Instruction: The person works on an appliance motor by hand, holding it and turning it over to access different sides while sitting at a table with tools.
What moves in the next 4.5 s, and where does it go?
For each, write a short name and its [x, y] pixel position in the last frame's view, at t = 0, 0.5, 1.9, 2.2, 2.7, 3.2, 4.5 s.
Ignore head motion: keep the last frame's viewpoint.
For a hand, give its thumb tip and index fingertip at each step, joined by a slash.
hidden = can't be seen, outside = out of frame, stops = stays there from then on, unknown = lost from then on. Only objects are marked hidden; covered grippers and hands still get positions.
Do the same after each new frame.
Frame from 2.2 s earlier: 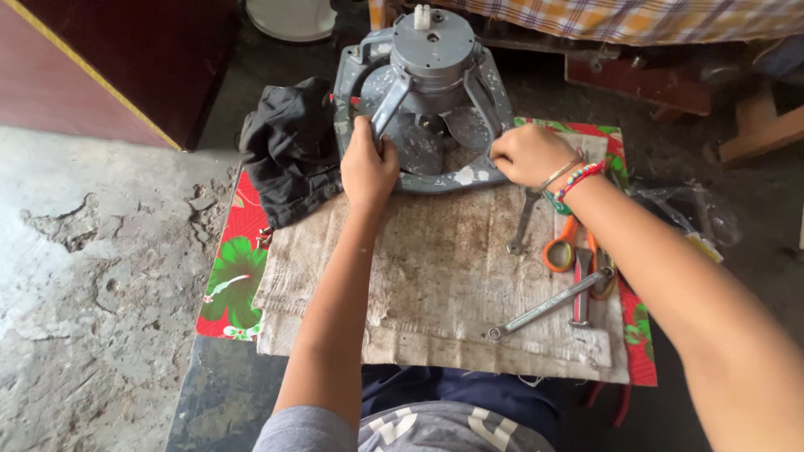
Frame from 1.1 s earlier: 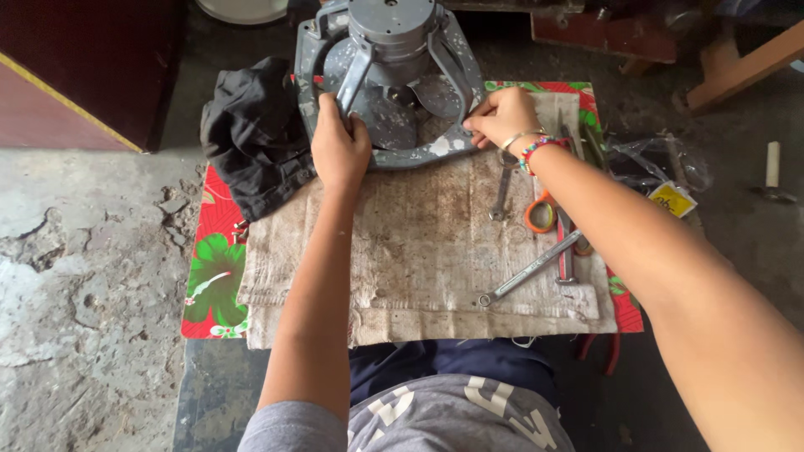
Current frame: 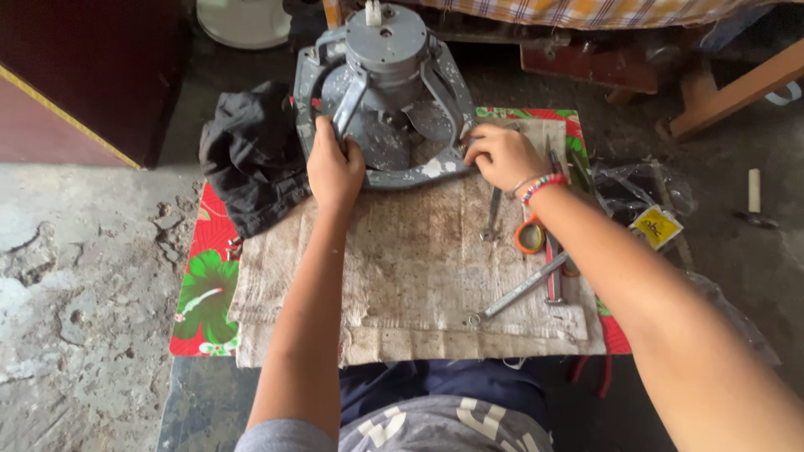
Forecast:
left hand: [348, 138]/[335, 125] [348, 137]/[334, 120] [348, 139]/[329, 120] [350, 143]/[333, 126] [352, 141]/[338, 131] [360, 137]/[340, 139] [369, 124]/[345, 145]
right hand: [479, 156]/[471, 161] [466, 152]/[469, 145] [458, 146]/[470, 150] [459, 150]/[472, 153] [458, 155]/[468, 155] [461, 155]/[468, 157] [466, 158]/[461, 158]

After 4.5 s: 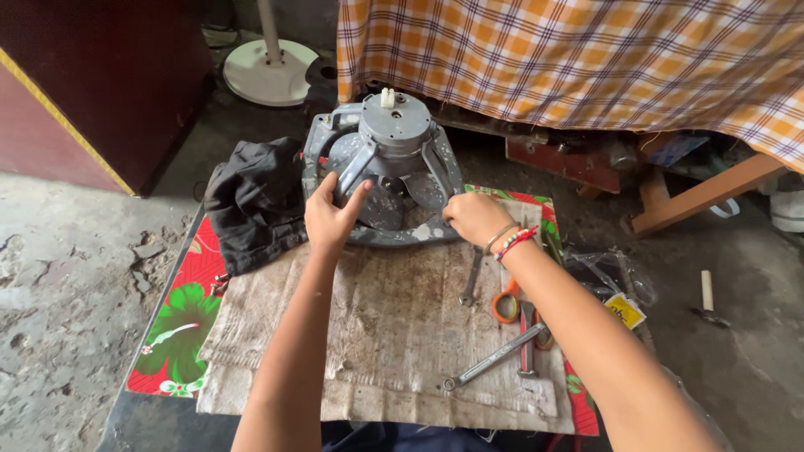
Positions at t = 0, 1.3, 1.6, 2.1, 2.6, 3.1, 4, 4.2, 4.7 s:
left hand: [368, 182]/[343, 198] [362, 187]/[340, 196] [360, 188]/[340, 198] [354, 187]/[337, 198] [355, 188]/[335, 195] [355, 192]/[337, 197] [350, 192]/[335, 191] [349, 190]/[334, 189] [351, 198]/[337, 194]

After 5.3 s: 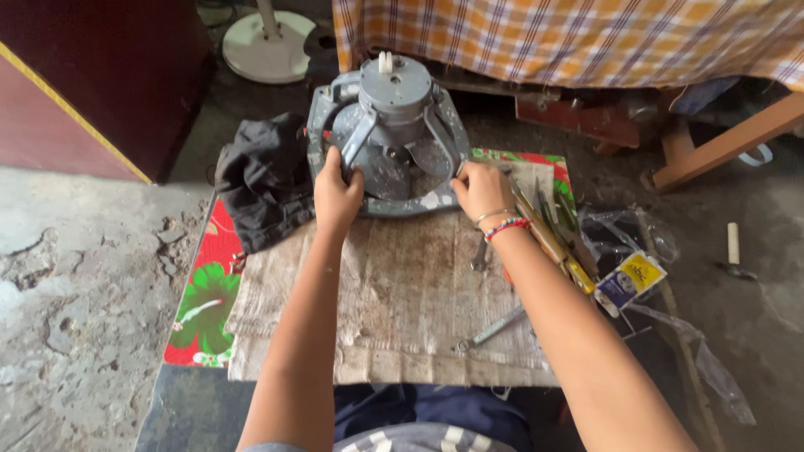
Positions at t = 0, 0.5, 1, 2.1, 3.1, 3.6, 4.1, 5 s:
left hand: [358, 168]/[344, 167] [360, 149]/[348, 173] [346, 148]/[347, 169] [352, 147]/[346, 170] [352, 149]/[346, 172] [353, 150]/[344, 164] [361, 161]/[341, 169] [356, 166]/[340, 167]

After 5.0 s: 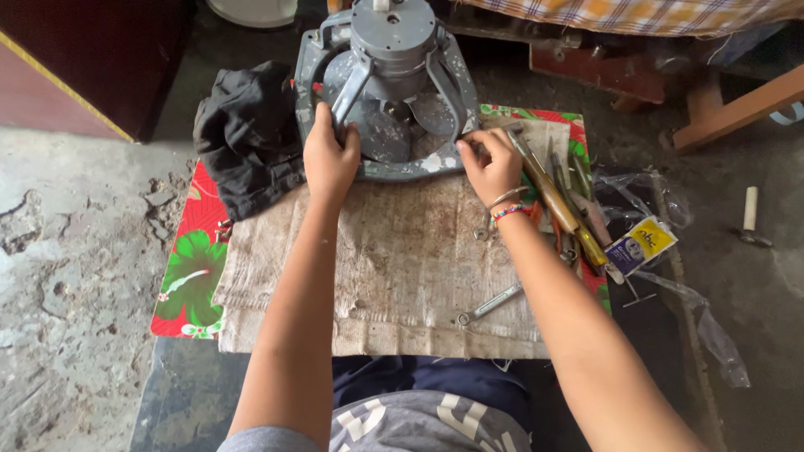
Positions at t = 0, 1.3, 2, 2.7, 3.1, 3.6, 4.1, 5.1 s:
right hand: [461, 144]/[467, 142] [462, 144]/[465, 140] [466, 162]/[461, 137] [445, 184]/[475, 134] [446, 180]/[467, 138] [457, 173]/[468, 140] [455, 177]/[475, 146] [469, 148]/[474, 142]

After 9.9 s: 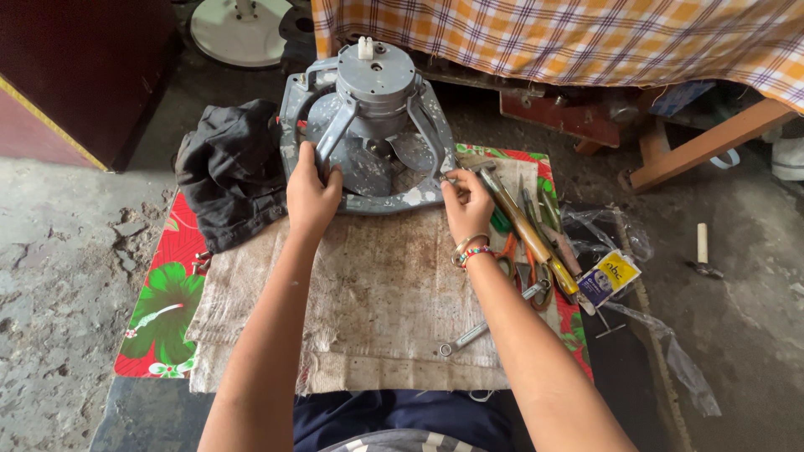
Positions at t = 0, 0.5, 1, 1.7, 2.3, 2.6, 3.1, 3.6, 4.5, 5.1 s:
left hand: [337, 167]/[320, 157] [338, 172]/[319, 161] [338, 170]/[319, 154] [346, 155]/[327, 152] [350, 135]/[340, 124] [349, 129]/[340, 113] [346, 133]/[339, 114] [346, 132]/[339, 116] [348, 133]/[339, 115] [344, 134]/[341, 125]
right hand: [445, 184]/[448, 177] [440, 188]/[447, 180] [441, 183]/[449, 179] [445, 185]/[449, 176] [452, 186]/[456, 176] [450, 183]/[453, 181] [450, 183]/[450, 179] [440, 183]/[450, 179] [440, 184]/[455, 161] [442, 181]/[437, 172]

